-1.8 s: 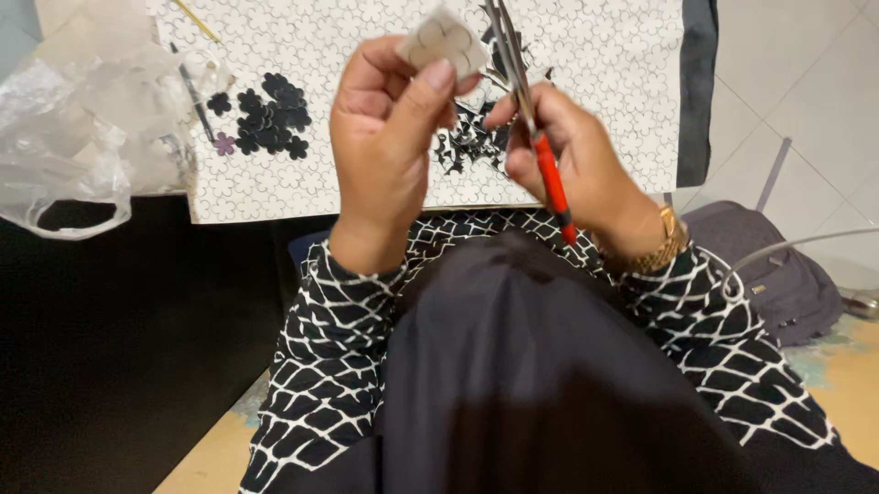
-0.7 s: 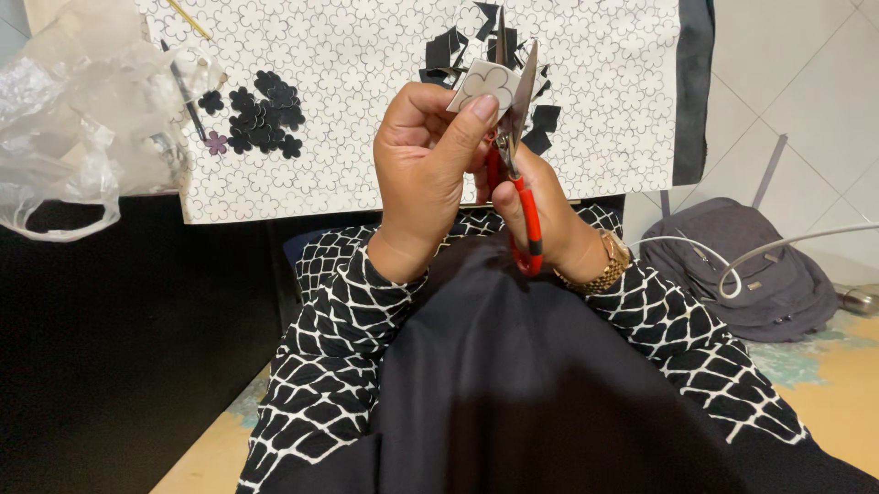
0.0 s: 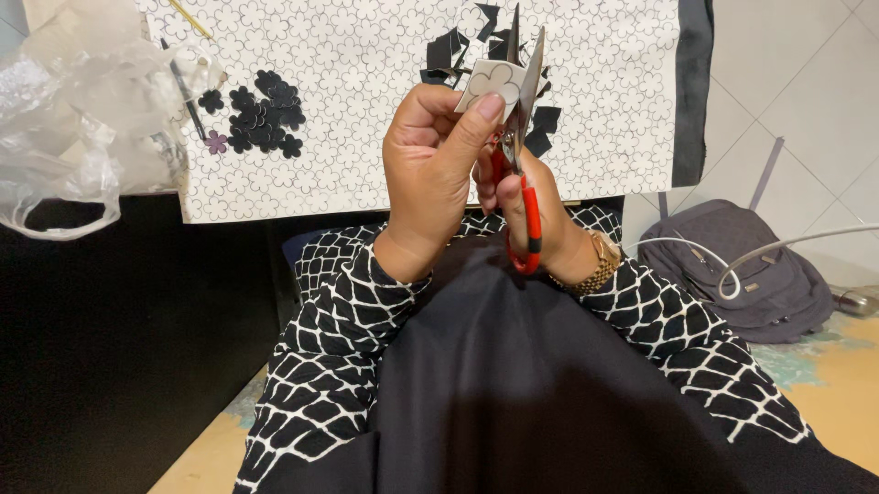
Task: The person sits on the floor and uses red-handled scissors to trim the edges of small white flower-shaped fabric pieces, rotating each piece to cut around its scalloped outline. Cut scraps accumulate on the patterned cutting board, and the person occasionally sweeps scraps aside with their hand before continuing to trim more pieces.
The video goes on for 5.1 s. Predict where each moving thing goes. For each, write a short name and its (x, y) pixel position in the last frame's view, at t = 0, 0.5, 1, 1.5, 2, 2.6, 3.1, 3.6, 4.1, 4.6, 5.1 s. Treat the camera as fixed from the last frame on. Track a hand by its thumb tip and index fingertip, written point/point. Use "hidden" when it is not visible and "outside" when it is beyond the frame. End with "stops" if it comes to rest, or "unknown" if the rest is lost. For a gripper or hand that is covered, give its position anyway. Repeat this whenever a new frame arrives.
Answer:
red-handled scissors: (512, 145) (510, 146) (507, 147) (503, 150) (501, 153) (500, 155) (497, 154) (494, 160) (493, 163) stops
small white fabric piece with flower outline: (493, 88) (482, 85) (473, 85) (465, 82) (461, 80) (465, 81) (459, 84) (459, 87) (462, 93) (463, 96) (464, 102)
left hand: (485, 107)/(476, 116) (479, 102)/(469, 104) (469, 103)/(462, 103) (461, 99)/(455, 98) (456, 98)/(450, 94) (461, 103)/(451, 90) (454, 102)/(444, 91) (451, 101)/(448, 89) (452, 107)/(443, 94) (446, 106)/(441, 99) (447, 110)/(437, 103)
right hand: (515, 186)/(476, 167) (511, 186)/(485, 179) (506, 186)/(487, 186) (505, 184)/(490, 191) (505, 185)/(493, 196) (510, 188)/(488, 197) (507, 187)/(495, 200) (507, 189)/(484, 200) (507, 191)/(482, 201) (507, 198)/(489, 212) (510, 198)/(489, 212)

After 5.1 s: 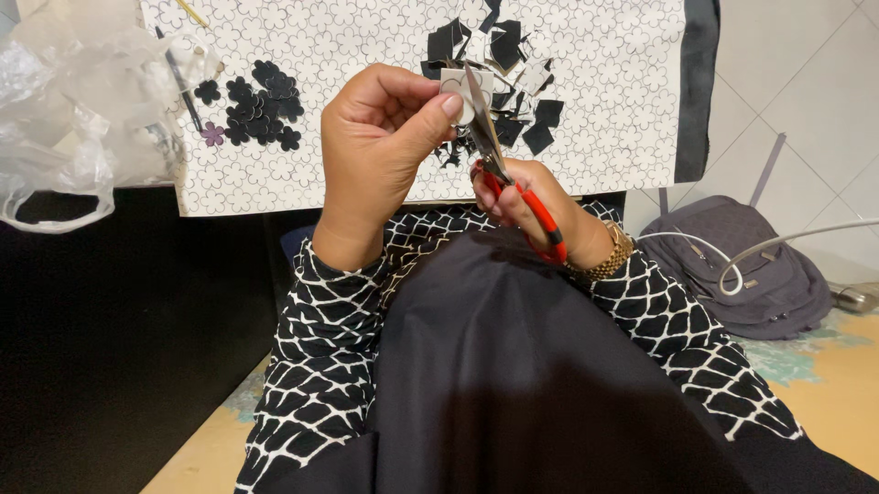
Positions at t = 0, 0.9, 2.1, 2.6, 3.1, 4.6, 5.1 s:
small white fabric piece with flower outline: (466, 93) (470, 97) (482, 114) (493, 118) (492, 122) (477, 112) (466, 111)
left hand: (449, 102)/(438, 94) (454, 104)/(443, 100) (478, 115)/(471, 112) (490, 126)/(481, 125) (480, 121)/(479, 120) (465, 106)/(465, 105) (456, 103)/(456, 103)
right hand: (512, 192)/(490, 206) (512, 192)/(484, 198) (529, 197)/(468, 175) (527, 196)/(490, 197) (524, 199)/(494, 197) (510, 187)/(497, 196) (505, 190)/(497, 200)

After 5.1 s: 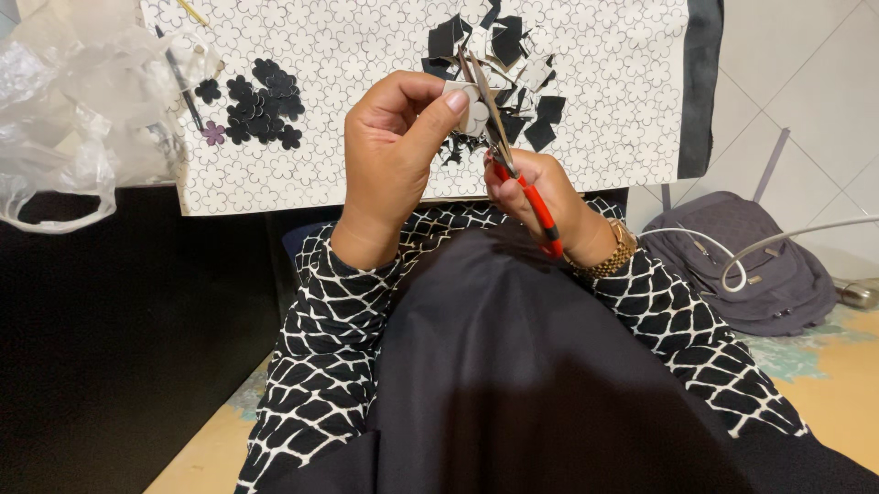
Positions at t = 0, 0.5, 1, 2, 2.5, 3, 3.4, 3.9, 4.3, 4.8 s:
small white fabric piece with flower outline: (467, 107) (462, 108) (464, 109) (464, 101) (466, 99) (468, 96) (464, 96) (478, 103) (485, 104) (486, 106)
left hand: (457, 100)/(457, 99) (455, 99)/(455, 99) (459, 102)/(455, 103) (470, 108)/(458, 76) (473, 108)/(458, 74) (473, 111)/(460, 88) (470, 107)/(455, 86) (484, 115)/(469, 93) (489, 115)/(476, 96) (491, 115)/(476, 100)
right hand: (506, 187)/(499, 196) (510, 190)/(498, 198) (514, 189)/(496, 199) (511, 187)/(483, 189) (513, 186)/(478, 182) (505, 190)/(482, 185) (499, 196)/(481, 187) (517, 201)/(485, 185) (522, 201)/(479, 177) (521, 195)/(483, 172)

